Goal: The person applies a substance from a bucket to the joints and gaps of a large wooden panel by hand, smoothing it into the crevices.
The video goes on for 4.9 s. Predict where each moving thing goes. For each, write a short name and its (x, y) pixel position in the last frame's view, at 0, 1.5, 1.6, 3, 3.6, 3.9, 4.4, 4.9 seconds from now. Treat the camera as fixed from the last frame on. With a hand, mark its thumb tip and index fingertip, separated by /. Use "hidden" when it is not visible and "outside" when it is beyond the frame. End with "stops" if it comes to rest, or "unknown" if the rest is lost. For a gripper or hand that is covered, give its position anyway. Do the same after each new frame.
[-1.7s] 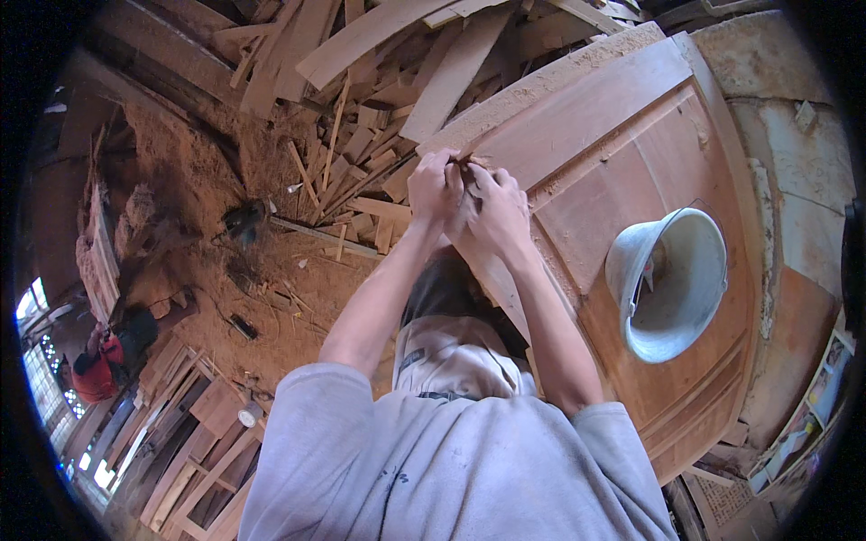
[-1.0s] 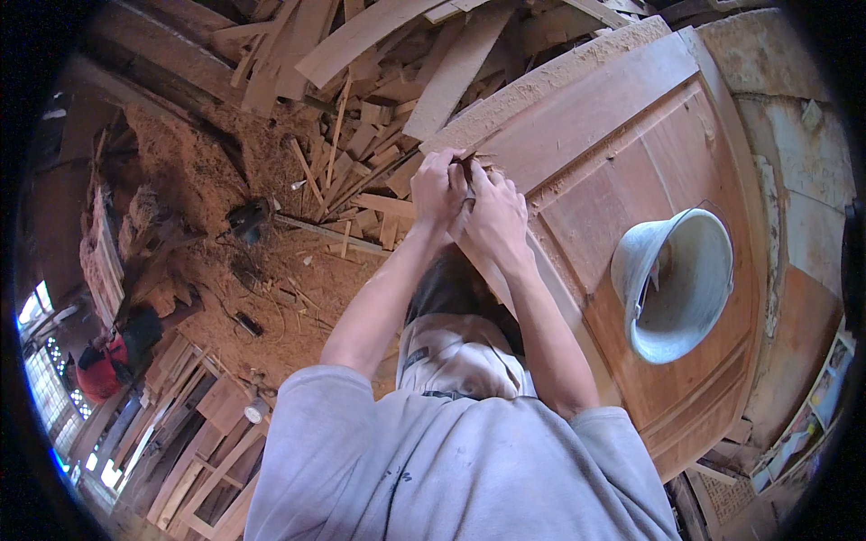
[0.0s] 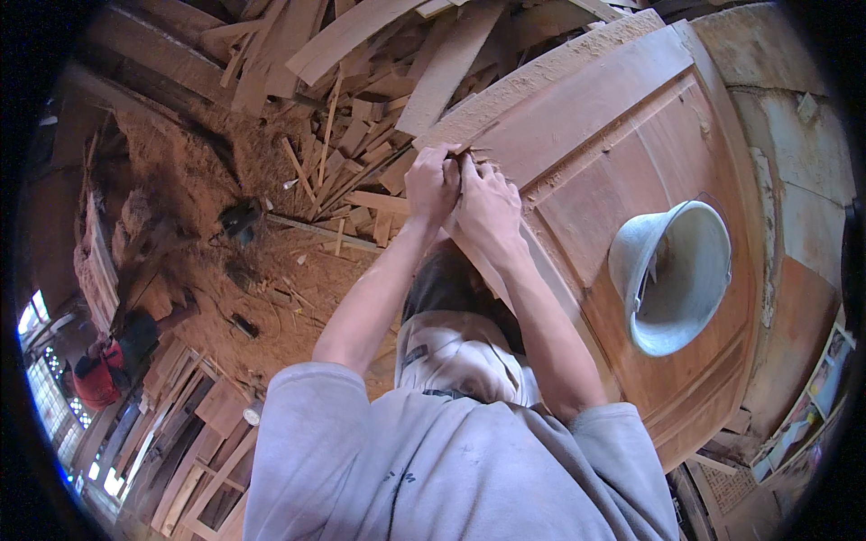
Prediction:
thin flat wooden slat: (475, 138) (460, 138) (461, 138) (464, 136) (461, 136) (461, 134) (469, 139) (491, 148)
right hand: (469, 191)/(469, 158) (487, 217)/(504, 173) (487, 216)/(499, 170) (468, 195)/(472, 152) (465, 189)/(468, 158) (477, 196)/(475, 158) (468, 198)/(471, 158) (480, 204)/(480, 159)

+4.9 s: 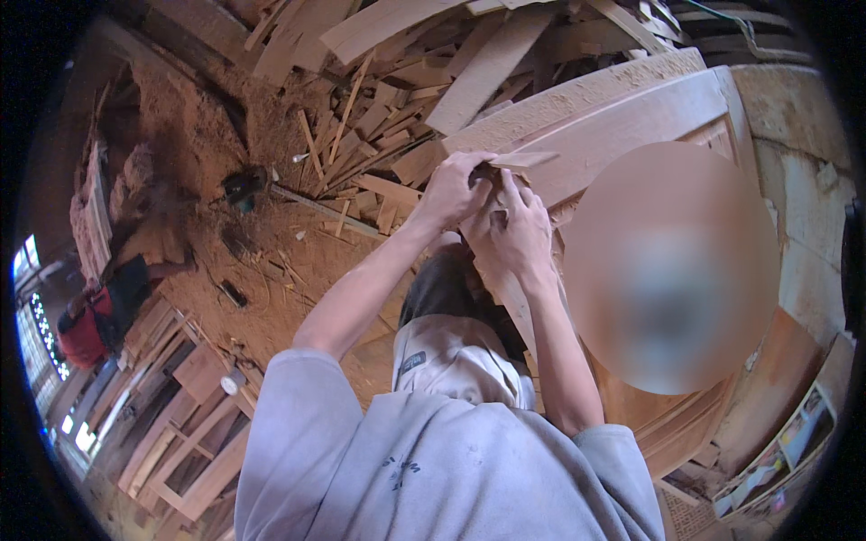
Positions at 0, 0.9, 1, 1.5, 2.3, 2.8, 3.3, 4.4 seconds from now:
thin flat wooden slat: (521, 161) (538, 174) (536, 173) (535, 171) (531, 168) (530, 170) (525, 169) (513, 159)

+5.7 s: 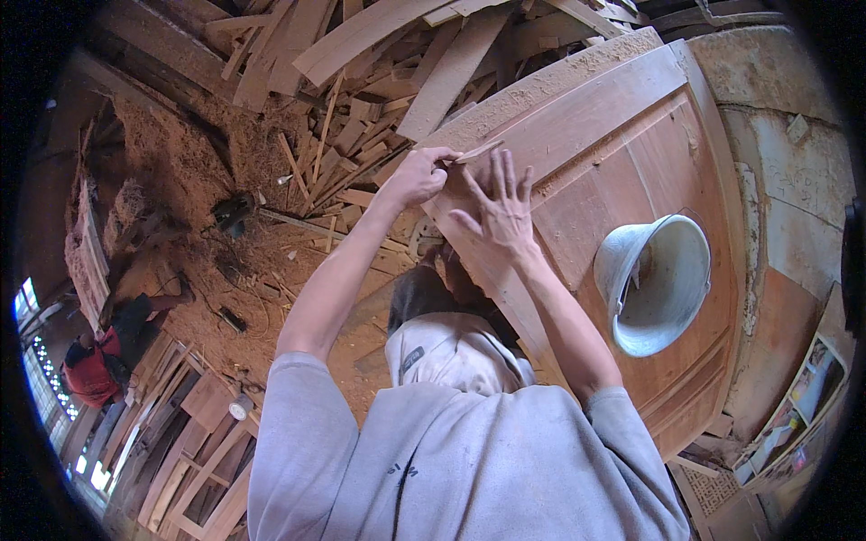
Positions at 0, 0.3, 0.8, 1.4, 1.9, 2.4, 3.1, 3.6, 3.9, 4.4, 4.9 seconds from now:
right hand: (451, 220)/(462, 171) (452, 217)/(467, 165) (452, 214)/(471, 163) (456, 207)/(466, 167) (457, 202)/(472, 160) (457, 216)/(476, 172) (450, 208)/(472, 161) unknown

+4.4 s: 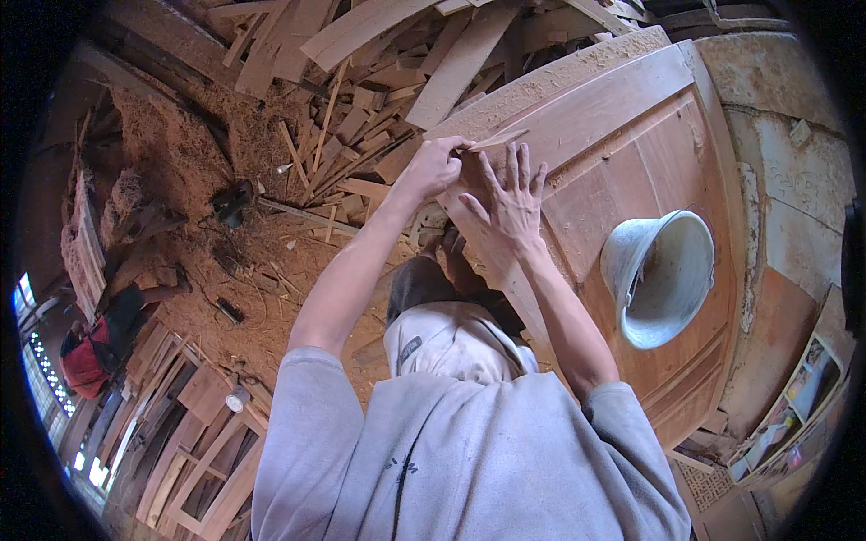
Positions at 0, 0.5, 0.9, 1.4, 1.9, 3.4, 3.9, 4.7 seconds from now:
thin flat wooden slat: (498, 139) (494, 137) (495, 136) (489, 136) (438, 131) (506, 123) (522, 126) (480, 109)
left hand: (451, 160)/(467, 143) (451, 160)/(463, 144) (453, 157)/(467, 140) (449, 157)/(466, 142) (451, 159)/(444, 147) (500, 173)/(471, 140) (506, 171)/(480, 144) (477, 162)/(469, 139)
right hand: (463, 199)/(481, 152) (465, 197)/(479, 152) (470, 191)/(481, 151) (464, 192)/(476, 153) (503, 292)/(514, 279) (539, 220)/(538, 209) (499, 267)/(511, 278) (442, 332)/(444, 324)

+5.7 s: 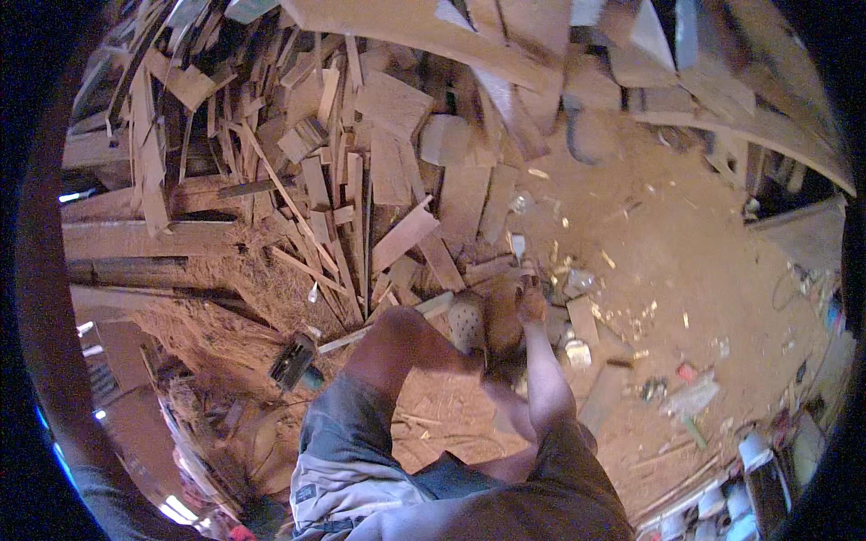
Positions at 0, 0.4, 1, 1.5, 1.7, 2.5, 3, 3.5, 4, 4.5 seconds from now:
right hand: (519, 292)/(523, 282) (511, 293)/(515, 284) (498, 324)/(502, 319) unknown

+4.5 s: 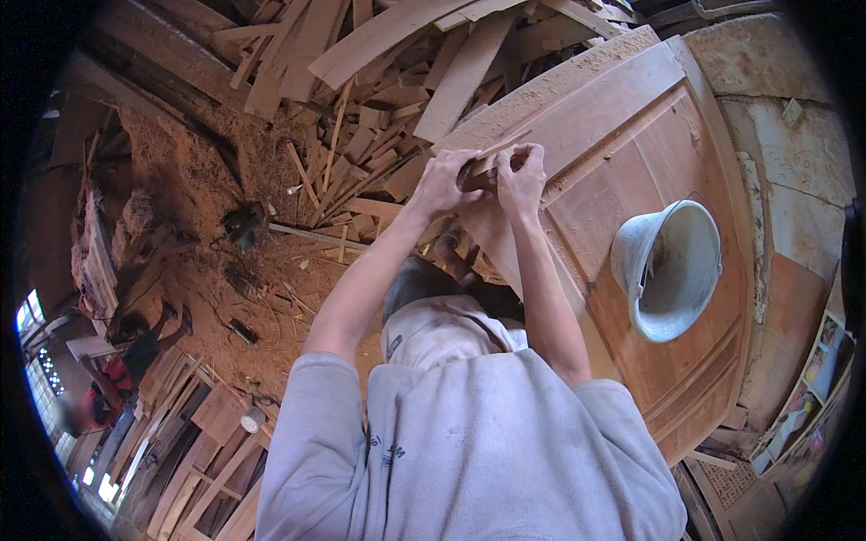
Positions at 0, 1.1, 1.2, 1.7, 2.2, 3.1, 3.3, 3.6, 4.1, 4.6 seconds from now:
thin flat wooden slat: (503, 142) (511, 139) (506, 138) (508, 135) (498, 137) (521, 139) (521, 137) (521, 134) (520, 130) (498, 111)
small gray scraper blade: (489, 162) (488, 160) (482, 160) (491, 161) (539, 251) stops
left hand: (481, 194)/(477, 153) (488, 205)/(478, 149) (486, 206)/(477, 149) (486, 205)/(475, 149) (491, 199)/(475, 154) (503, 189)/(484, 151) (504, 189)/(483, 151) (505, 189)/(484, 150) (505, 187)/(483, 149) (496, 183)/(471, 143)
right hand: (502, 152)/(516, 151) (507, 145)/(517, 148) (505, 144)/(516, 147) (509, 149)/(519, 150) (543, 222)/(563, 213) (487, 140)/(506, 143) (486, 138)/(506, 142) (486, 138)/(507, 141) (482, 135)/(506, 139) (466, 121)/(489, 117)

